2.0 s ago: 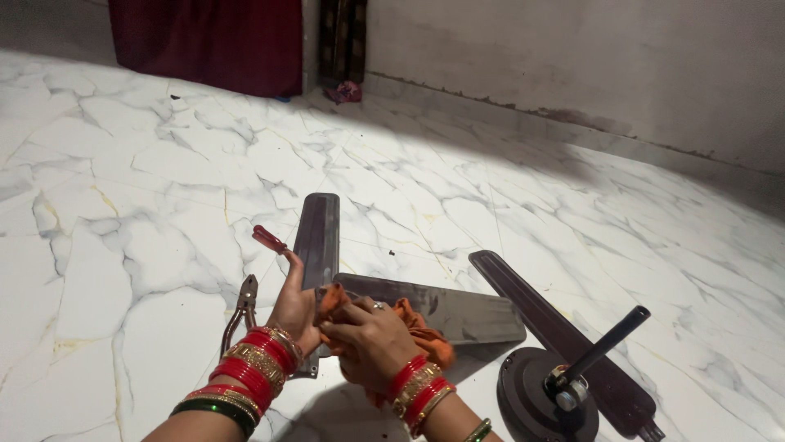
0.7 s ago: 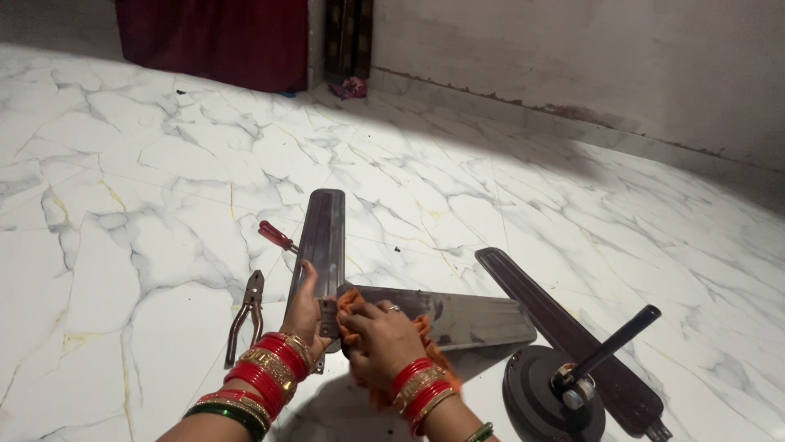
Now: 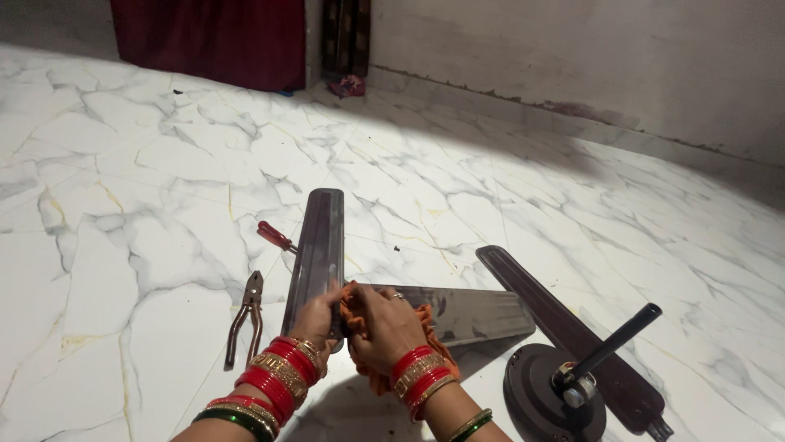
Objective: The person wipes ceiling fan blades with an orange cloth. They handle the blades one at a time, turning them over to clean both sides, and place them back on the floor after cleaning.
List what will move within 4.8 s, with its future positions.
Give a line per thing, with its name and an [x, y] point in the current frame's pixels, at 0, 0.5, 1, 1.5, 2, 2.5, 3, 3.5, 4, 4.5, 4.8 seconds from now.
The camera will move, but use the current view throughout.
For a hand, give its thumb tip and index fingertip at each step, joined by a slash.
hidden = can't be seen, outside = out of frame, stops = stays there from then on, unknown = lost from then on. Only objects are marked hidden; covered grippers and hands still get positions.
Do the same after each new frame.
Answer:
orange cloth: [399, 336] [379, 328] [429, 344] [350, 353] [368, 373] [394, 361] [443, 362] [417, 365] [379, 367] [465, 360] [396, 367]
dark brown fan blade: [435, 316] [439, 315] [415, 333] [416, 332] [418, 331] [427, 322] [413, 318] [416, 321] [411, 316] [409, 314] [417, 316]
left hand: [334, 284]/[355, 293] [347, 299]/[356, 298] [341, 324]/[325, 323] [318, 301]/[312, 306] [323, 303]/[312, 311] [333, 307]/[326, 323] [321, 297]/[315, 310] [323, 297]/[317, 312] [323, 295]/[313, 305] stops
right hand: [359, 336]/[357, 298] [363, 321]/[363, 294] [423, 332]/[429, 313] [328, 370]/[331, 326] [337, 384]/[324, 361] [343, 368]/[341, 349] [406, 358]/[402, 338] [378, 360]/[371, 353] [338, 369]/[329, 351] [413, 345]/[412, 344] [343, 365]/[340, 355]

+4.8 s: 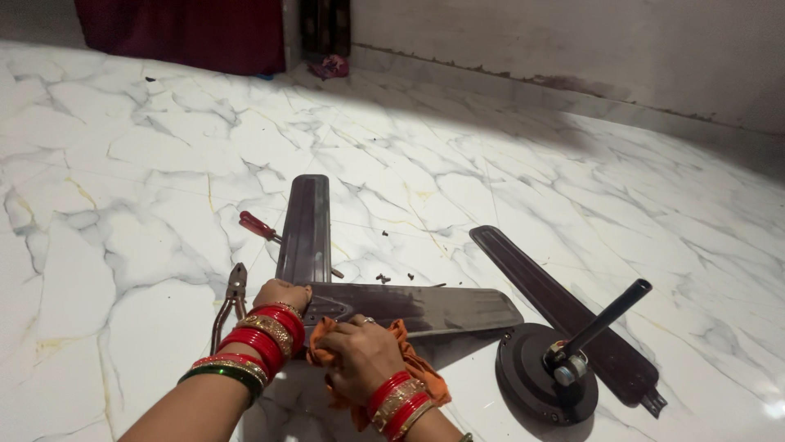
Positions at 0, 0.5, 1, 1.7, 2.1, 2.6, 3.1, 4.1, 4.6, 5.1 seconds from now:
orange cloth: [386, 363] [513, 351] [333, 314] [418, 320] [328, 308] [443, 320] [325, 316] [378, 340] [339, 355] [457, 369]
dark brown fan blade: [407, 308] [396, 317] [415, 326] [389, 322] [406, 318] [398, 321] [407, 324] [401, 318] [397, 316] [393, 324]
left hand: [310, 291]/[298, 301] [303, 296]/[284, 293] [301, 271]/[297, 308] [301, 277]/[293, 290] [293, 246]/[295, 293] [291, 256]/[288, 284] [284, 253]/[296, 304] [297, 280]/[292, 300] [297, 276]/[293, 299] [300, 289]/[294, 304]
right hand: [331, 365]/[327, 354] [458, 337]/[457, 332] [314, 324]/[319, 280] [411, 311]/[421, 297] [303, 310]/[309, 279] [435, 317]/[443, 298] [310, 326]/[310, 287] [370, 367]/[364, 320] [329, 371]/[319, 333] [442, 370]/[437, 340]

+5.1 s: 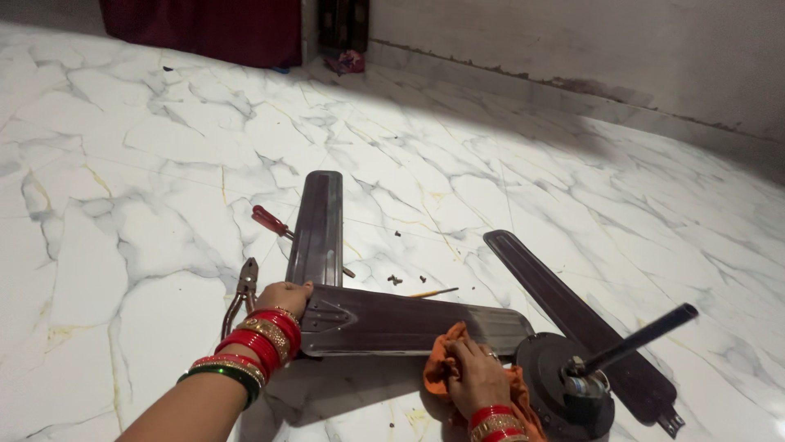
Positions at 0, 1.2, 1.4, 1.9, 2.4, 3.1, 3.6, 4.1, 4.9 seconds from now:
orange cloth: [469, 374] [406, 371] [392, 389] [448, 371] [390, 396] [391, 390] [420, 323] [453, 327] [452, 329]
dark brown fan blade: [405, 324] [429, 326] [427, 330] [415, 322] [422, 328] [417, 327] [407, 337] stops
left hand: [312, 284]/[305, 299] [329, 349]/[322, 350] [326, 342]/[298, 343] [312, 344]/[302, 364] [317, 344]/[303, 361] [314, 343]/[301, 363] [314, 346]/[294, 357] [310, 342]/[294, 350] [311, 342]/[298, 348]
right hand: [453, 374]/[449, 344] [368, 384]/[374, 342] [324, 393]/[331, 366] [414, 364]/[415, 350] [335, 400]/[342, 382] [350, 387]/[354, 374] [403, 313]/[398, 298] [435, 329]/[442, 310] [433, 334]/[446, 307]

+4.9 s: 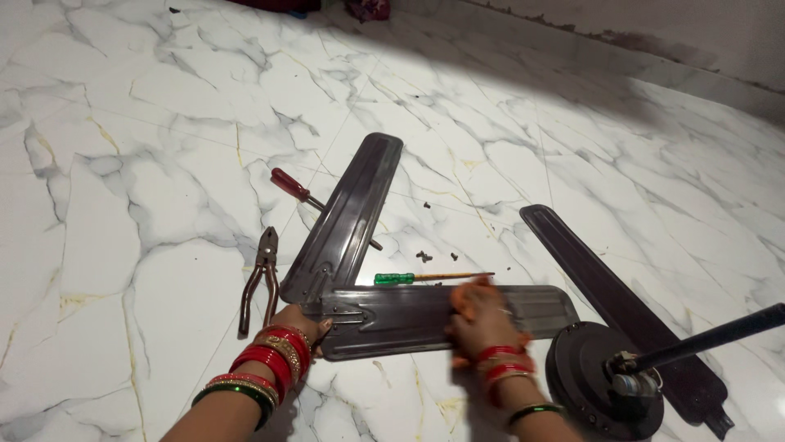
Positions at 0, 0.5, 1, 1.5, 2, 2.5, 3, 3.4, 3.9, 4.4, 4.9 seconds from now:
orange cloth: [478, 314] [399, 331] [404, 313] [430, 330] [408, 311] [406, 298] [438, 308] [415, 313] [411, 302] [451, 317] [486, 326]
dark brown fan blade: [435, 319] [448, 319] [459, 311] [450, 312] [455, 318] [457, 321] [456, 320] [460, 321] [460, 305] [449, 311] [431, 312]
left hand: [331, 322]/[318, 326] [330, 327]/[311, 337] [312, 326]/[309, 338] [323, 321]/[304, 338] [314, 327]/[306, 334] [312, 326]/[303, 331] [328, 319]/[309, 332] [324, 320]/[310, 327] [323, 317]/[310, 334] [326, 318]/[309, 332] [333, 307]/[323, 317]
right hand: [459, 319]/[472, 290] [349, 336]/[345, 290] [338, 328]/[323, 297] [370, 348]/[360, 313] [339, 341]/[324, 302] [338, 323]/[319, 299] [377, 340]/[353, 304] [357, 350]/[330, 313] [349, 331]/[326, 298] [395, 329]/[380, 285] [449, 316]/[459, 283]

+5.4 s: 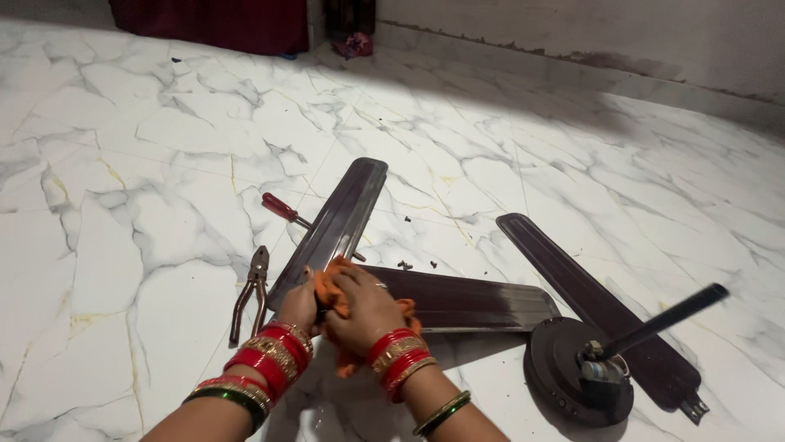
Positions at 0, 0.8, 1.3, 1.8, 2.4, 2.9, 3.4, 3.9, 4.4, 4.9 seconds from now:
orange cloth: [353, 304] [387, 318] [409, 314] [418, 319] [460, 331] [422, 345] [423, 345] [426, 330] [381, 307] [394, 311]
dark brown fan blade: [435, 302] [436, 293] [444, 291] [445, 295] [427, 288] [431, 299] [432, 295] [430, 295] [447, 295] [451, 295]
left hand: [309, 274]/[327, 291] [305, 244]/[341, 257] [320, 228]/[368, 262] [318, 243]/[355, 282] [322, 269]/[336, 291] [325, 274]/[338, 297] [329, 281]/[332, 295] [328, 274]/[336, 292] [332, 247]/[350, 301] [332, 234]/[356, 288]
right hand: [329, 311]/[337, 271] [329, 328]/[329, 282] [343, 307]/[347, 282] [336, 312]/[342, 281] [404, 332]/[405, 303] [392, 356]/[376, 329] [374, 354]/[362, 323] [405, 326]/[399, 312] [354, 305]/[357, 278] [348, 299]/[353, 270]

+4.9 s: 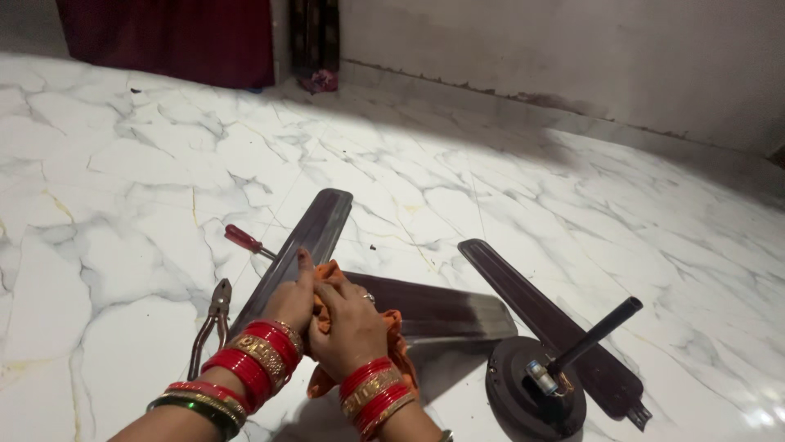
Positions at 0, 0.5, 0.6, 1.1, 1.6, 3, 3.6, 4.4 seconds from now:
orange cloth: [362, 329] [405, 312] [370, 307] [430, 328] [358, 322] [459, 324] [404, 357] [382, 335]
dark brown fan blade: [420, 311] [408, 305] [420, 307] [400, 310] [406, 305] [364, 269] [325, 288] [330, 289]
left hand: [299, 254]/[324, 308] [324, 246]/[319, 301] [329, 243]/[319, 299] [324, 254]/[315, 300] [311, 238]/[301, 283] [362, 262]/[383, 282] [316, 284]/[326, 301] [282, 270]/[303, 291]
right hand: [315, 319]/[320, 290] [395, 296]/[405, 274] [356, 305]/[360, 275] [422, 304]/[431, 284] [335, 347]/[347, 293] [406, 293]/[403, 274] [393, 369]/[381, 332] [363, 360]/[358, 315]

